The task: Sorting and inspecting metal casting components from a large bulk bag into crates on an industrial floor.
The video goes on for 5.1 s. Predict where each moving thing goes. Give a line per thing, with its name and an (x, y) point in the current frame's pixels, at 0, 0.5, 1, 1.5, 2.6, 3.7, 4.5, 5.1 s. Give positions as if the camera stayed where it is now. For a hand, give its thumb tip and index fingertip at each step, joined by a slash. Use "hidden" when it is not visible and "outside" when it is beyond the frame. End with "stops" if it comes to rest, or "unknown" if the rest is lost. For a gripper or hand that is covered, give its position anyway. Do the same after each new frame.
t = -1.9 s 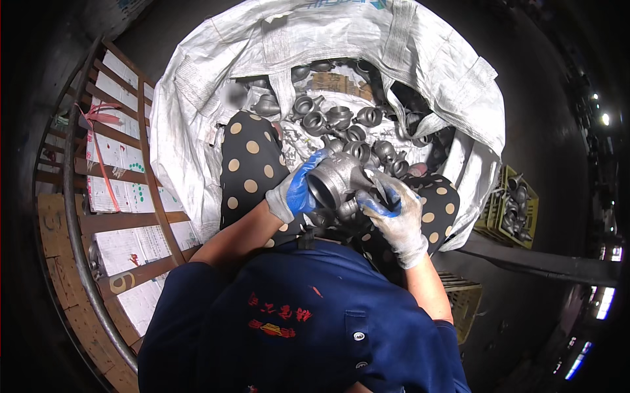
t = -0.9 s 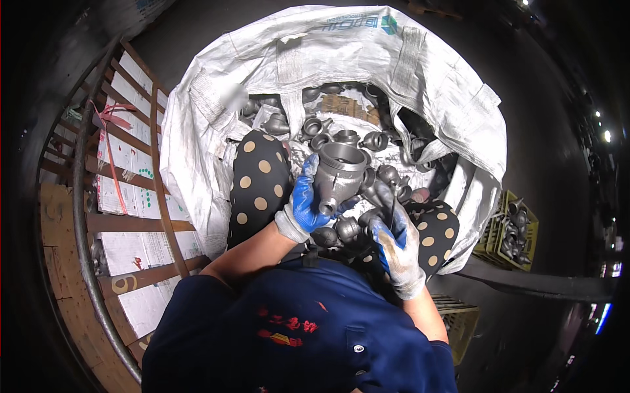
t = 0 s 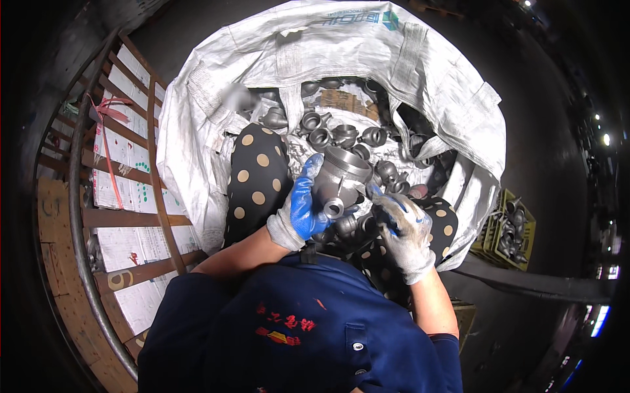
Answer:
grey metal casting with spout: (341, 180) (342, 181) (343, 183) (344, 183) (345, 188) (353, 198) stops
flat metal hand file: (379, 201) (374, 200) (373, 195) (374, 199) (378, 206) (394, 200) (397, 206) (408, 208)
left hand: (340, 208)/(324, 159) (339, 192)/(335, 163) (318, 161)/(348, 165) (315, 160)/(343, 163) (320, 167)/(342, 168) (338, 212)/(336, 175) (349, 232)/(341, 180) (353, 228)/(344, 175)
right hand: (383, 220)/(378, 201) (390, 216)/(381, 194) (396, 223)/(385, 197) (389, 231)/(381, 201) (394, 227)/(384, 208) (366, 212)/(373, 189) (371, 219)/(375, 198) (378, 214)/(379, 188)

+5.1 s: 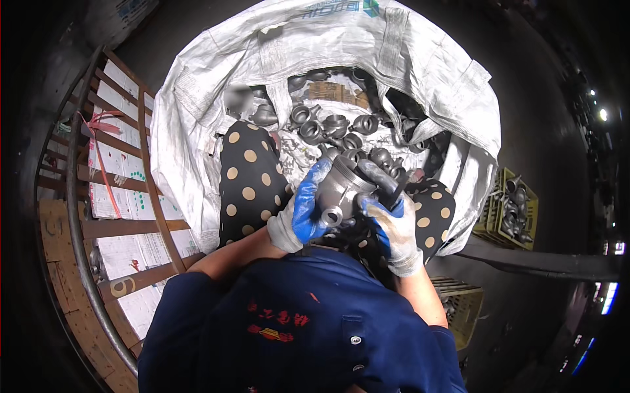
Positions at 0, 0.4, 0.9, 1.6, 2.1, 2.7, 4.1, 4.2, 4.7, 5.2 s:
grey metal casting with spout: (344, 189) (345, 191) (344, 195) (340, 184) (339, 184) (331, 171) (333, 176) (334, 182) (318, 180) (327, 180)
flat metal hand file: (398, 192) (384, 189) (380, 187) (403, 185) (389, 185) (385, 215) (386, 197) (386, 195) (372, 193) (384, 185)
left hand: (343, 216)/(328, 164) (327, 187)/(333, 166) (320, 194)/(327, 174) (319, 173)/(338, 164) (313, 162)/(335, 161) (322, 173)/(327, 154) (308, 160)/(313, 140) (313, 166)/(316, 141) (298, 166)/(299, 136) (315, 182)/(316, 151)
right hand: (366, 200)/(366, 174) (357, 206)/(366, 165) (354, 206)/(355, 178) (370, 197)/(383, 170) (360, 199)/(378, 169) (364, 218)/(363, 190) (363, 211)/(361, 194) (361, 215)/(359, 198) (349, 217)/(343, 198) (366, 208)/(366, 184)

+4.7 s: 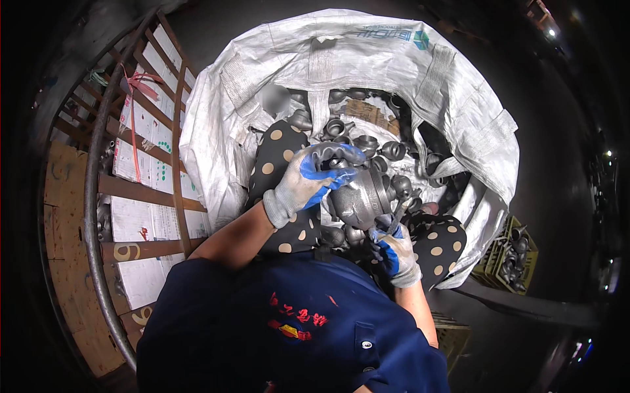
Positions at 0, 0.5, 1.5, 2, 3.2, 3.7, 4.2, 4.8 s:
grey metal casting with spout: (358, 195) (361, 197) (363, 191) (366, 193) (370, 193) (374, 202) (386, 209) (402, 212)
flat metal hand file: (398, 217) (410, 211) (379, 226) (385, 225) (391, 219) (405, 217) (431, 213) hidden
left hand: (342, 177)/(350, 150) (350, 196)/(357, 168) (356, 173)/(368, 163) (361, 177)/(370, 160) (359, 187)/(369, 172) (360, 168)/(380, 165) (378, 182)/(397, 171) (405, 213)/(413, 178)
right hand: (373, 235)/(370, 217) (391, 229)/(394, 208) (390, 263)/(385, 232) (393, 243)/(384, 231) (399, 253)/(395, 221) (399, 236)/(404, 205) (409, 221)/(432, 195) (401, 216)/(428, 190)

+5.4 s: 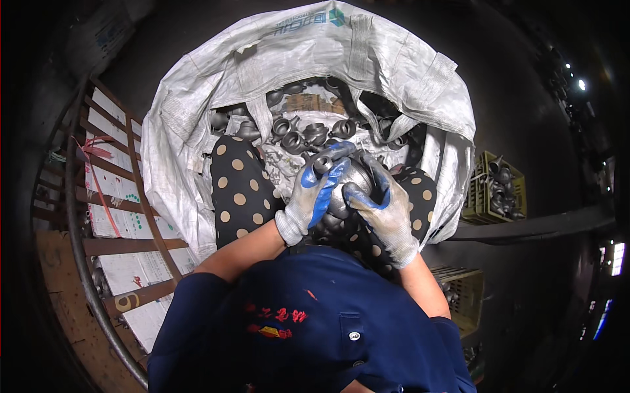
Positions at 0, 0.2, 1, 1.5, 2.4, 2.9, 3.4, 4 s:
grey metal casting with spout: (348, 187) (343, 187) (29, 145) hidden hidden hidden hidden hidden
flat metal hand file: hidden hidden hidden (316, 189) (321, 160) (337, 171) (343, 170) (337, 170)
tall metal lamp stand with cable: (532, 228) (532, 228) (532, 228) (532, 228) (532, 228) (555, 224) (546, 219) (552, 193)
left hand: (349, 191)/(349, 157) (342, 178)/(346, 153) unknown
right hand: (350, 195)/(367, 160) (348, 197)/(364, 161) (351, 206)/(347, 197) (320, 191)/(313, 193) (459, 240)/(466, 240) (443, 231)/(446, 238) (447, 227)/(450, 232) (456, 216)/(458, 224)

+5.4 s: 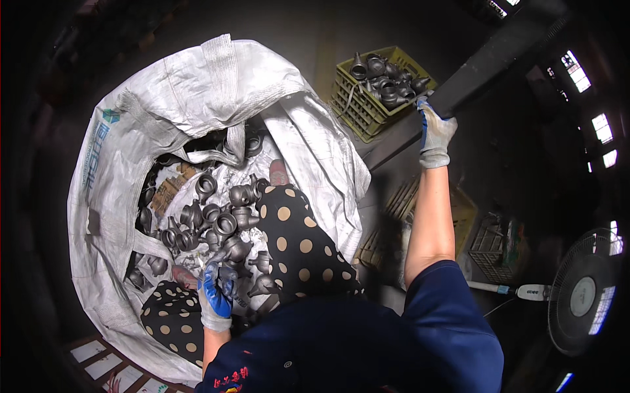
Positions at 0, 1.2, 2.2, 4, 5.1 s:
flat metal hand file: (216, 275) hidden hidden (199, 280) (206, 273)
tall metal lamp stand with cable: (461, 86) (471, 17) (439, 83) (454, 87) (473, 72)
left hand: (210, 264)/(221, 255) (223, 277)/(225, 260) (201, 284)/(208, 271) (195, 278)/(204, 268) (208, 270)/(216, 268)
right hand: (419, 97)/(428, 93) (404, 86)/(422, 83) (421, 75)/(434, 86) (399, 126)/(412, 123) (390, 128)/(391, 132)

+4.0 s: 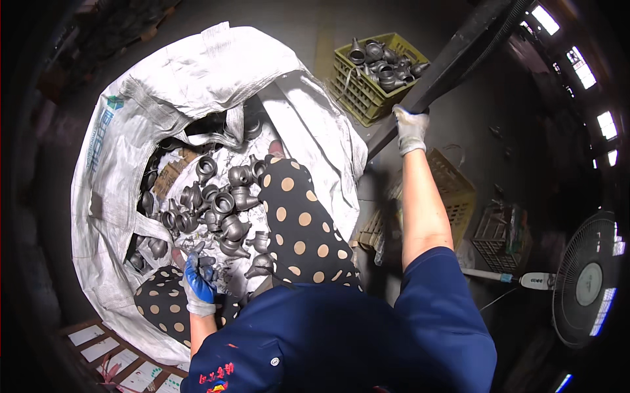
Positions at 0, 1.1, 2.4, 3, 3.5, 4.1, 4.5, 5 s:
flat metal hand file: (194, 257) (202, 252) (214, 176) (216, 175) (221, 162) (193, 207) (196, 223) (212, 246)
tall metal lamp stand with cable: (448, 67) (470, 57) (416, 70) stops
grey metal casting with spout: (227, 203) (227, 203) (227, 203) (237, 201) (180, 212) (195, 270) (205, 270) (185, 257)
left hand: (190, 255)/(199, 246) (204, 249)/(212, 248) (174, 220)/(179, 212) (241, 216)/(239, 204) (182, 231)/(179, 216) (210, 288)/(211, 274) (221, 283)/(224, 270) (201, 273)/(204, 256)
right hand: (394, 106)/(408, 103) (387, 111)/(389, 115) (214, 191)/(209, 192) (216, 184)/(211, 183) (222, 169)/(216, 173) (203, 237)/(189, 221) (207, 251)/(190, 232) (236, 259)/(218, 242)

